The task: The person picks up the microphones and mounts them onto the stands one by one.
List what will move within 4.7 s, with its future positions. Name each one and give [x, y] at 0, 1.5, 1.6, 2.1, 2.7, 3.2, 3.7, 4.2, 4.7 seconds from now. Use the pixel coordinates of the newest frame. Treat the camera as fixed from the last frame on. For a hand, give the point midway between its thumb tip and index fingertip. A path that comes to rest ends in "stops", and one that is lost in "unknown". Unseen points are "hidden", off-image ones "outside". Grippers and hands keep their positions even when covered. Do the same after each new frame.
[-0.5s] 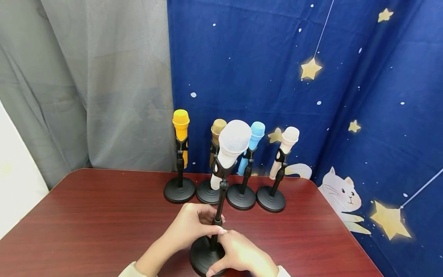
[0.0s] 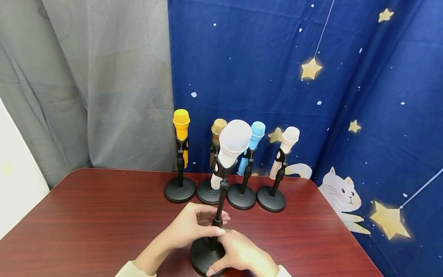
white microphone on black stand: [222, 195] [219, 214] stops

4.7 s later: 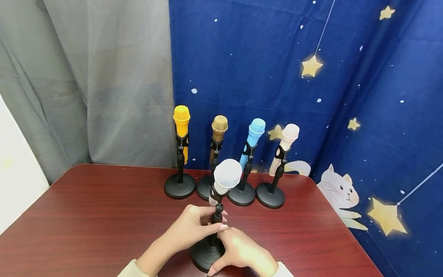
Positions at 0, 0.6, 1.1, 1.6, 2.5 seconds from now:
white microphone on black stand: [219, 211] [219, 211] [241, 216] [274, 214] [309, 198]
left hand: [223, 223] [206, 254] [223, 261] [252, 259] [290, 237]
right hand: [203, 251] [202, 253] [221, 260] [255, 257] [289, 235]

